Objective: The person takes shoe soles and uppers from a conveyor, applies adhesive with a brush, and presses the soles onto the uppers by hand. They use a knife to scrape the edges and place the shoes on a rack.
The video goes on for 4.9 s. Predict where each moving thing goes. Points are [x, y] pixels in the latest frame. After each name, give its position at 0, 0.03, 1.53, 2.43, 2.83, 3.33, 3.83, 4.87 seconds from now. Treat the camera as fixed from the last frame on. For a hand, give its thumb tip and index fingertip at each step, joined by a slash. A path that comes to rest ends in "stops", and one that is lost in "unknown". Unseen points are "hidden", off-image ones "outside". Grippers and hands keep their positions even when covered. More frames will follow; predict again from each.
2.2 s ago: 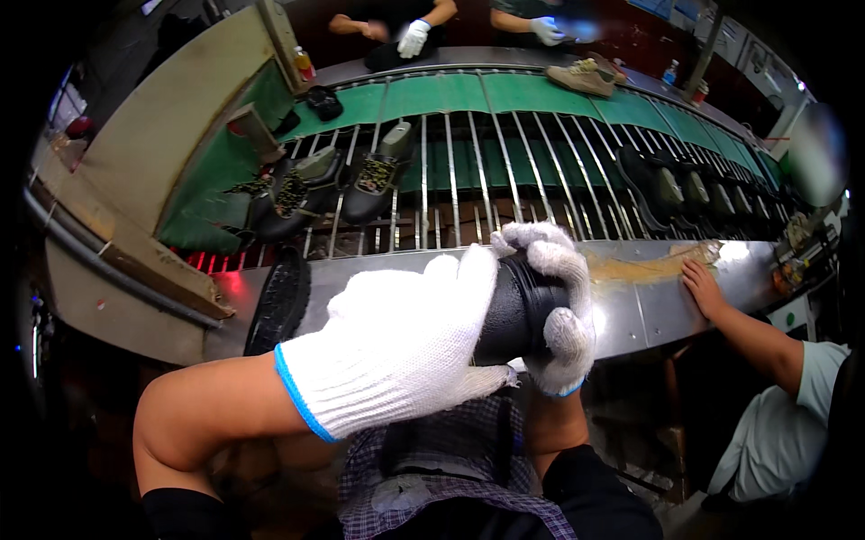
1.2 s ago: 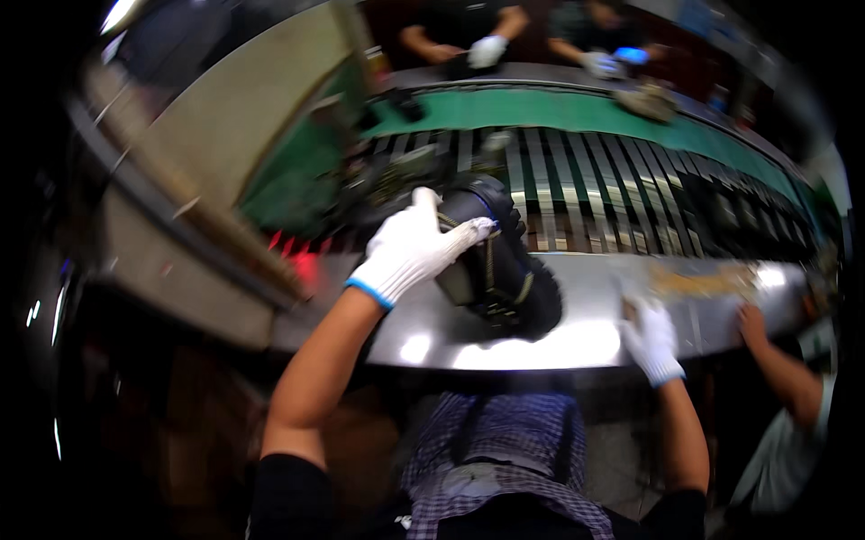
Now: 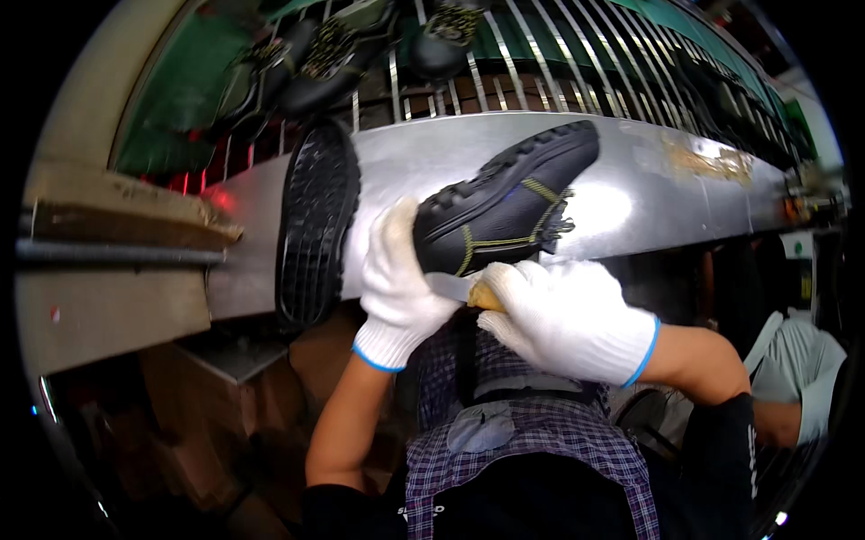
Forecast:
black safety shoe with sole attached: [503, 202] [506, 200] [542, 194] [581, 188] [595, 183] [535, 191] [510, 194] [512, 206]
knife with wooden handle: [480, 293] [490, 287] [604, 190] [605, 184] [629, 194] [621, 184] [612, 180] [597, 136]
left hand: [483, 270]/[408, 199] [482, 274]/[408, 201] [429, 252]/[398, 162] [535, 204]/[539, 117] [546, 211]/[557, 117] [554, 225]/[552, 161] [517, 118]/[516, 105] [446, 199]/[441, 153]
right hand: [494, 311]/[510, 274] [506, 307]/[522, 272] [579, 207]/[578, 186] [574, 204]/[580, 201] [614, 202]/[601, 217] [607, 194]/[591, 209] [605, 189]/[591, 184] [589, 153]/[595, 144]

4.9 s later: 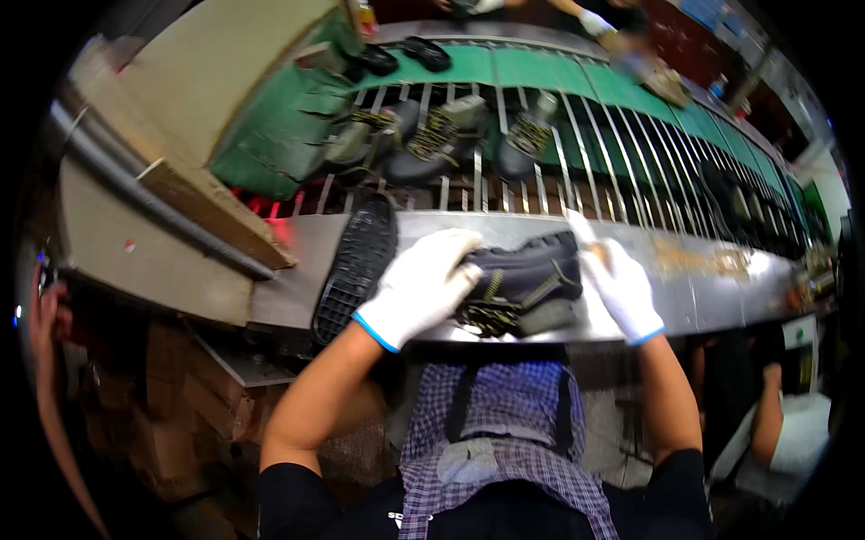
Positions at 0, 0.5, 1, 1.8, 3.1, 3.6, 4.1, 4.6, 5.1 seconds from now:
black safety shoe with sole attached: [514, 283] [497, 275] [527, 286] [622, 218] hidden [647, 152] stops
black shoe upper with yellow laces on a last: [527, 138] [527, 138] [527, 138] [527, 138] [549, 151] [578, 154] [579, 266] [554, 379] [568, 382]
black treaded rubber sole: [354, 270] [354, 270] [354, 270] [338, 263] [390, 266] [399, 255] [398, 270] stops
knife with wooden handle: [592, 243] [636, 275] stops
left hand: [473, 273]/[476, 241] [560, 359]/[577, 328] [538, 349]/[552, 302] [356, 292]/[257, 251] [400, 320]/[362, 278] [449, 286]/[421, 240] [516, 288]/[468, 238] [534, 327]/[522, 285] [415, 195]/[408, 182]
right hand: [586, 256]/[596, 250] [559, 228]/[555, 225] [596, 266]/[585, 237] [675, 219]/[644, 198] [544, 135]/[559, 144] [598, 138]/[574, 141] [687, 222]/[655, 179] [578, 366]/[546, 366] [592, 369]/[540, 369]

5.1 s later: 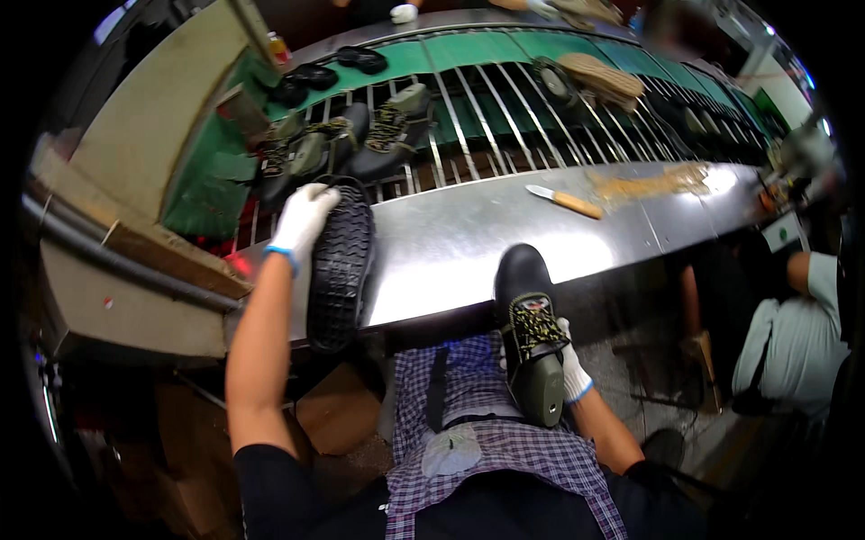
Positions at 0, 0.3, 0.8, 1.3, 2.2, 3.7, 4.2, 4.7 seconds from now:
black shoe upper with yellow laces on a last: [530, 331] [548, 331] [539, 370] [523, 373] [521, 365] [518, 369] [503, 379] [518, 375]
black treaded rubber sole: [341, 263] [445, 264] [493, 321] [489, 325] [487, 312] [524, 323] [544, 309] [540, 323]
left hand: [341, 194]/[336, 185] [422, 219]/[425, 177] [509, 333]/[505, 281] [509, 367]/[514, 289] [514, 353]/[518, 276] [513, 373]/[497, 308] [539, 322]/[535, 285] [519, 358]/[536, 293]
right hand: [561, 315]/[509, 328] [591, 312]/[514, 324] [568, 351]/[519, 355] [557, 352]/[511, 354] [553, 343]/[509, 348] [543, 329]/[533, 266] [568, 345]/[559, 282] [577, 337]/[560, 285]

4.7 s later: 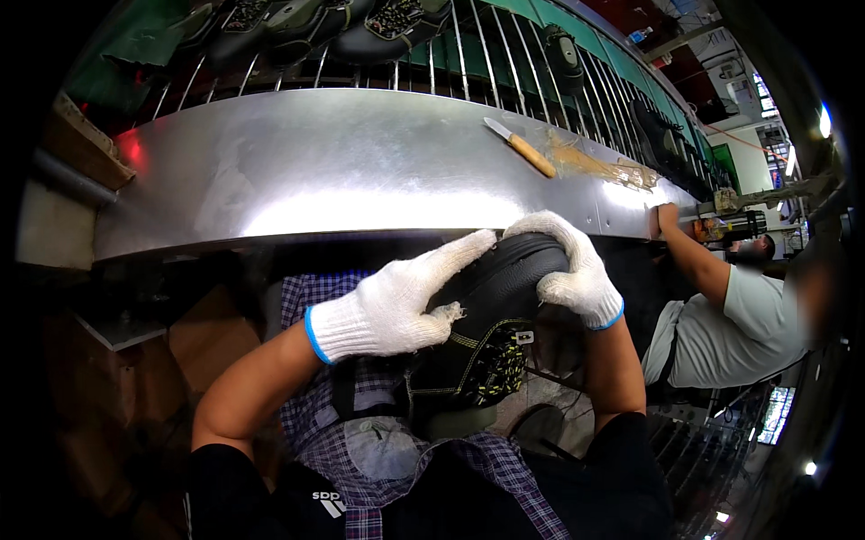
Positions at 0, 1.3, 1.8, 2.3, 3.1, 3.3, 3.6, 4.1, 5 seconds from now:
black shoe upper with yellow laces on a last: [480, 337] [393, 315] [390, 316] [390, 318] [391, 324] [389, 330] [378, 309] [408, 308] [397, 280]
black treaded rubber sole: [473, 270] [429, 251] [438, 282] [448, 294] [438, 293] [433, 289] [426, 272] [472, 297] [397, 341]
left hand: [447, 309]/[480, 233] [378, 169]/[396, 189] [392, 171]/[392, 192] [377, 166]/[388, 183] [424, 206]/[407, 215] [420, 203]/[405, 212] [344, 171]/[358, 173] [385, 177]/[403, 141] [409, 191]/[427, 223]
right hand: [530, 295]/[509, 230] [429, 242]/[429, 210] [411, 223]/[418, 231] [400, 201]/[398, 207] [438, 302]/[440, 247] [436, 337]/[441, 265] [448, 348]/[437, 289] [415, 271]/[443, 159] [406, 368]/[422, 298]

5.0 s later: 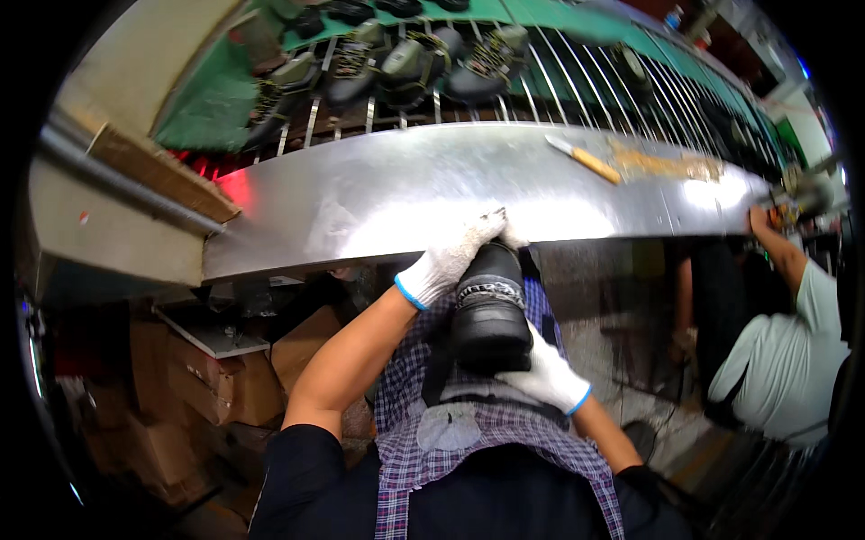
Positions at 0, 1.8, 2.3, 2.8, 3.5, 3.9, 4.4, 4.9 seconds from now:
black shoe upper with yellow laces on a last: [491, 290] [517, 270] [531, 275] [532, 276] [529, 294] [482, 178] [486, 197] [483, 177]
black treaded rubber sole: [492, 344] [532, 370] [543, 346] [543, 319] [534, 335] [541, 191] [475, 161] [485, 142]
knife with wooden handle: [585, 159] [585, 159] [585, 159] [585, 159] [585, 159] [585, 159] [622, 145] [484, 182]
left hand: [493, 211]/[512, 238] [533, 299]/[491, 229] [525, 376]/[526, 322] [535, 359]/[517, 311] [507, 349]/[503, 262] [414, 115]/[437, 116] [470, 267]/[422, 244] [473, 239]/[412, 155]
right hand: [500, 372]/[515, 308] [539, 448]/[542, 397] [541, 364]/[562, 314] [545, 353]/[556, 284] [523, 371]/[532, 285] [553, 203]/[531, 161] [630, 163]/[626, 146] [494, 195]/[509, 205]

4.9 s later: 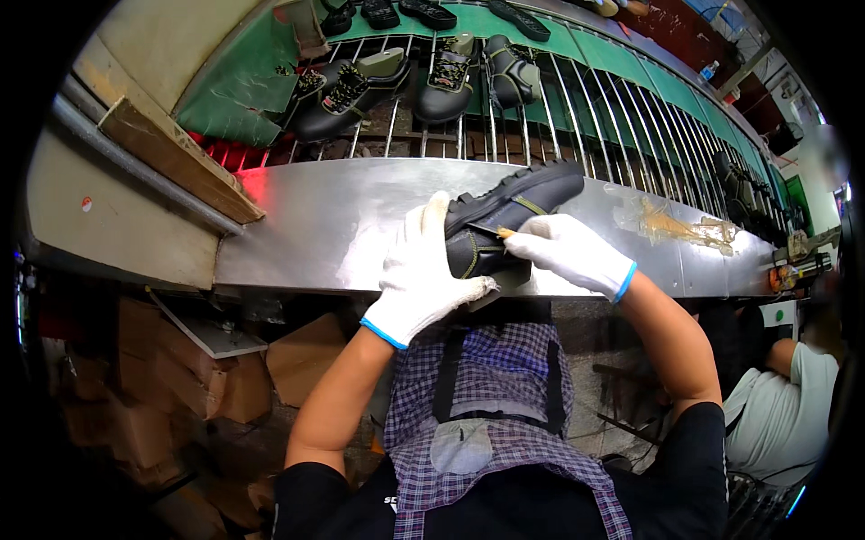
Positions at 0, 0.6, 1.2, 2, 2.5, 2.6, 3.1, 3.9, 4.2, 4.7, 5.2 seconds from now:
black shoe upper with yellow laces on a last: [503, 227] [503, 235] [508, 229] [491, 232] [505, 231] [529, 222] [540, 230] [495, 241] [493, 244] [495, 241] [497, 238]
black treaded rubber sole: [511, 192] [514, 193] [520, 183] [494, 197] [506, 191] [532, 183] [579, 190] [506, 201] [507, 206] [505, 201] [476, 193]
knife with wooden handle: [503, 232] [570, 225] [543, 213] [542, 259] [586, 220] [604, 232] [587, 235] [549, 256] [524, 242] [561, 250] [559, 241]
left hand: [483, 286]/[436, 194] [473, 275]/[451, 187] [484, 273]/[477, 188] [463, 285]/[412, 189] [474, 279]/[435, 195] [506, 258]/[492, 160] [580, 232]/[581, 170] [480, 242]/[476, 182] [482, 246]/[483, 196] [480, 240]/[487, 183] [529, 260]/[534, 177]
right hand: [512, 248]/[524, 257] [570, 253]/[589, 243] [540, 236]/[559, 230] [547, 281]/[559, 264] [567, 239]/[580, 230] [579, 241]/[590, 232] [572, 245]/[585, 233] [553, 278]/[561, 254] [524, 259]/[533, 254] [560, 283]/[571, 267] [561, 253]/[553, 257]

